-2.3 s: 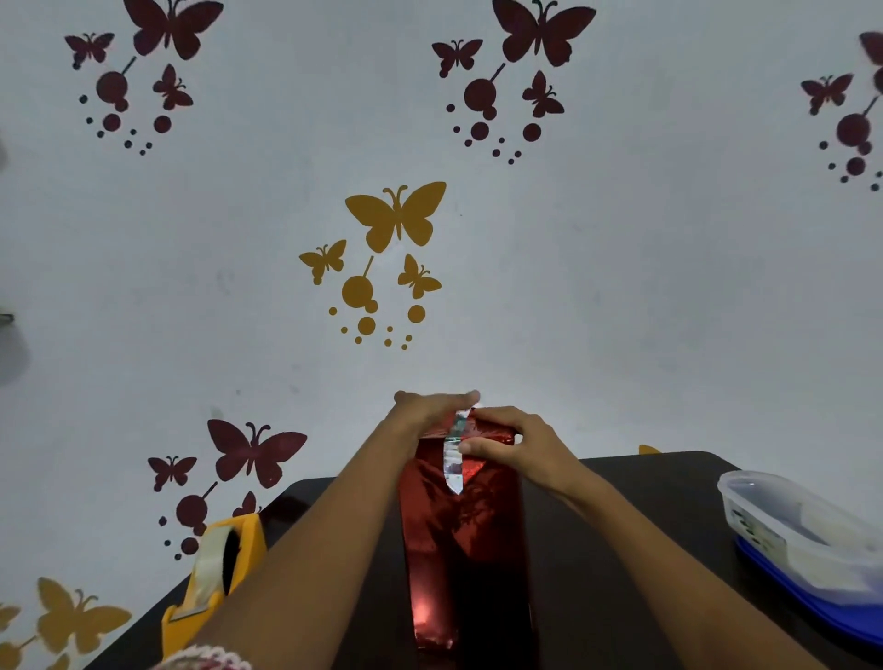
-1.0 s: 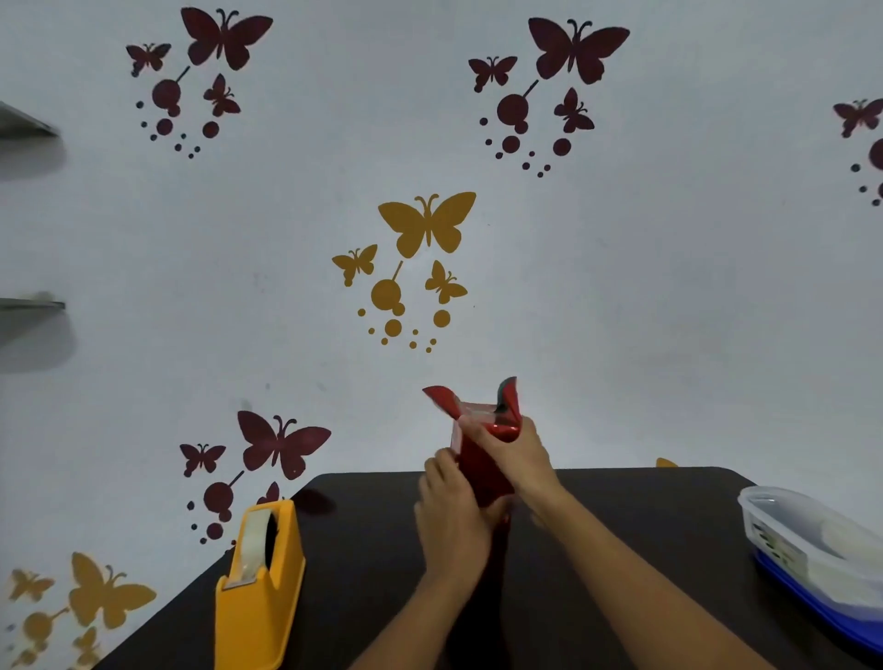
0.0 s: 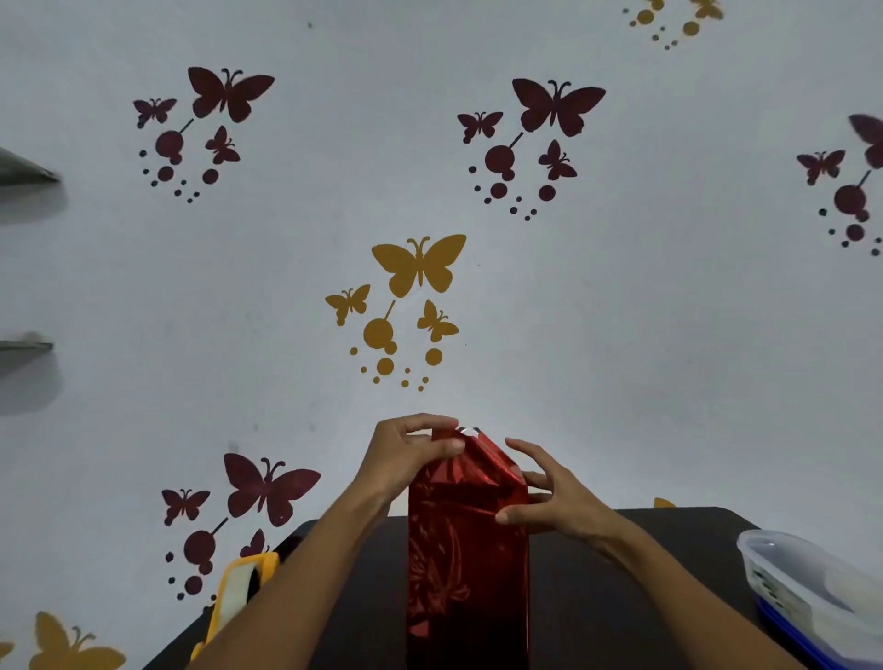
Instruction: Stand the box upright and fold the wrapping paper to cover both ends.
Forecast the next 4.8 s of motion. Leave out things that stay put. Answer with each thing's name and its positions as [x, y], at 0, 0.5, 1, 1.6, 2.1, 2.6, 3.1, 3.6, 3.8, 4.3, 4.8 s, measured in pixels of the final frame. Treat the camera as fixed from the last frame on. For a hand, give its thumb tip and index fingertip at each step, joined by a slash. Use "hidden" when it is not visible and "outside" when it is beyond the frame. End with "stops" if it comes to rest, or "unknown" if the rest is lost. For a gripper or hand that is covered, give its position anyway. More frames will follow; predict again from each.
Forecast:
box wrapped in red foil paper: [468, 555] [461, 568] [462, 576] [463, 577] [464, 581] [462, 581] [459, 585] [459, 590] stops
left hand: [465, 440]/[460, 420] [450, 508]/[436, 470] [425, 476]/[427, 464] [423, 469]/[430, 458] [436, 471]/[438, 463] [436, 474]/[434, 465] [426, 466]/[426, 449] [420, 467]/[424, 455] [424, 447]/[428, 454] [432, 446]/[423, 448] [432, 460]/[432, 461]
right hand: [492, 519]/[500, 439] [467, 495]/[462, 458] [443, 438]/[438, 453] [440, 437]/[441, 436] [432, 431]/[438, 441] [438, 410]/[434, 415] [419, 416]/[430, 438] [444, 450]/[437, 459] [439, 449]/[437, 466] [438, 491]/[469, 424] [442, 522]/[478, 431]

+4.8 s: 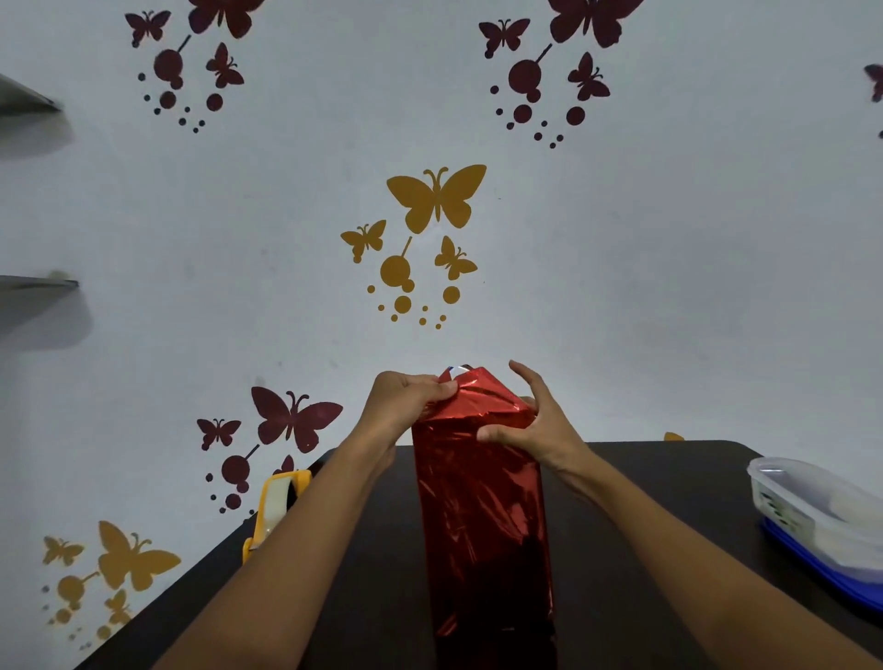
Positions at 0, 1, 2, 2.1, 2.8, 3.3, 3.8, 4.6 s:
left hand: [457, 382]/[457, 383] [454, 389]/[466, 397] [457, 400]/[421, 386] [457, 401]/[423, 388] [276, 513]/[250, 538] [280, 534]/[262, 535] [272, 518]/[270, 528] [271, 555]/[254, 557]
right hand: [468, 437]/[501, 358] [462, 393]/[480, 408] [457, 391]/[484, 403] [459, 394]/[487, 406] [459, 405]/[480, 408] [463, 405]/[478, 409] [460, 407]/[479, 411] [460, 403]/[485, 411]

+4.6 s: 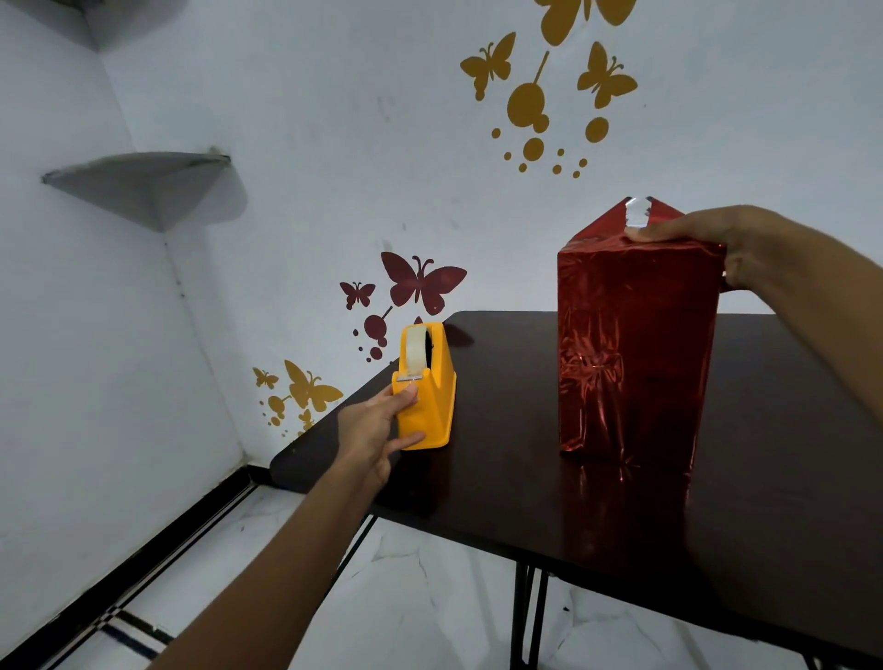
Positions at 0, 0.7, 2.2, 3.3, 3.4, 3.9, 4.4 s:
piece of clear tape: hidden hidden hidden [546, 65] [491, 85] [529, 173] [578, 200]
left hand: [416, 387]/[401, 389] [414, 384]/[403, 393] [605, 203]/[627, 159] [558, 74]/[557, 77] [485, 95]/[480, 94] [537, 177]/[528, 171] [580, 214]/[587, 201]
right hand: [624, 239]/[660, 247] [619, 238]/[652, 247] [650, 135]/[648, 169] [711, 34]/[673, 70] [710, 75]/[692, 106] [616, 158]/[636, 221] [616, 188]/[629, 224]

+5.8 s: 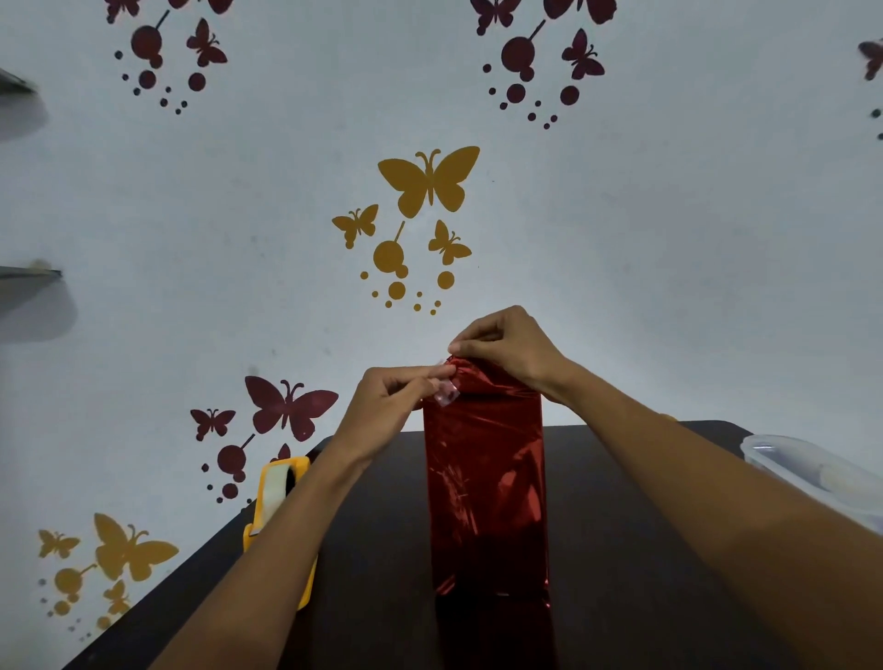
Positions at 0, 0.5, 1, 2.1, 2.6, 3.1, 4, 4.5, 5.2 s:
piece of clear tape: [446, 390] [445, 393] [443, 397] [442, 387] [440, 382] [425, 354] [457, 376] stops
left hand: [435, 377]/[454, 361] [434, 378]/[456, 360] [431, 380]/[455, 365] [434, 370]/[457, 360] [434, 368]/[452, 369] [424, 356]/[436, 358] [466, 346]/[467, 341] [462, 355]/[458, 357] [465, 367]/[465, 356]
right hand: [449, 344]/[446, 345] [456, 357]/[454, 345] [455, 363]/[448, 363] [457, 363]/[464, 363] [457, 350]/[463, 373] [469, 386]/[488, 383] [464, 379]/[487, 383] stops

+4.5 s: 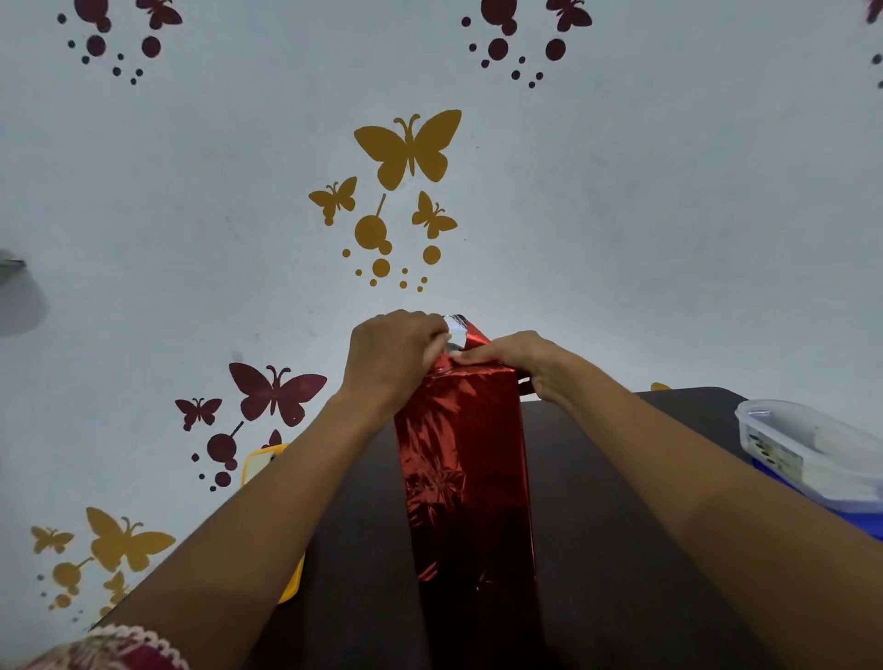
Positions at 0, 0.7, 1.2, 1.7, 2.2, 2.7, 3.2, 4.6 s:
left hand: [445, 331]/[441, 334] [449, 344]/[449, 333] [451, 343]/[448, 337] [446, 330]/[431, 316] [422, 309]/[422, 316] [426, 320]/[425, 326] [432, 333]/[429, 340] [445, 329]/[437, 358]

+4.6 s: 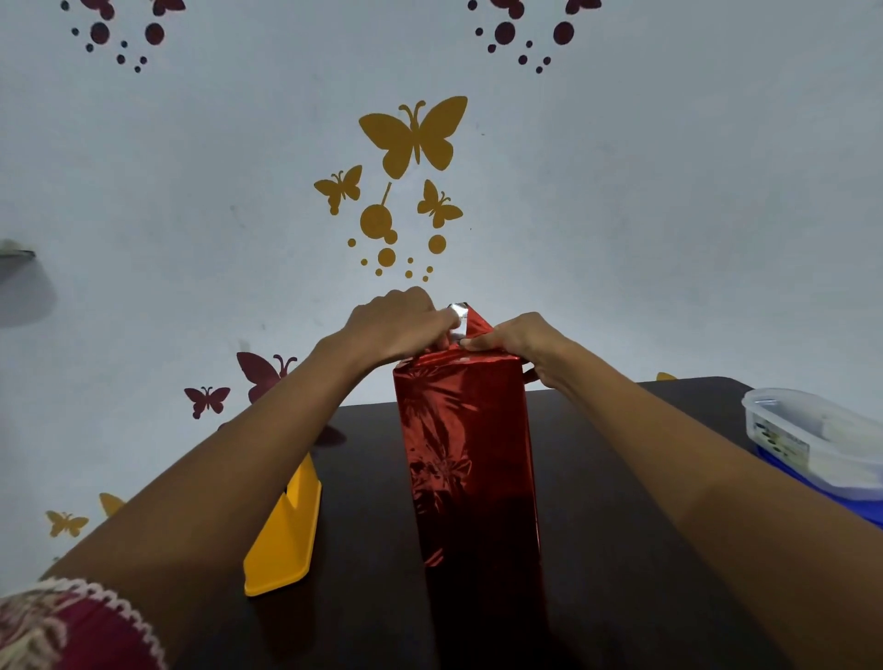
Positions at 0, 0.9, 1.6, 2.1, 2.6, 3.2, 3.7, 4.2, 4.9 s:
box wrapped in red foil paper: [469, 446] [471, 447] [492, 421] [477, 421] [477, 431] [477, 435] stops
left hand: [453, 317]/[445, 346] [454, 405]/[435, 333] [480, 400]/[463, 357] [483, 317]/[475, 334] [441, 343]/[443, 341] [442, 318]/[442, 336] [453, 311]/[453, 320] [458, 344]/[451, 347] [468, 344]/[446, 347]
right hand: [456, 342]/[477, 343] [460, 341]/[481, 351] [490, 368]/[513, 334] [503, 376]/[484, 337] [492, 364]/[475, 338] [476, 314]/[472, 333] [479, 317]/[469, 314] [478, 323]/[518, 291] [466, 344]/[483, 345]

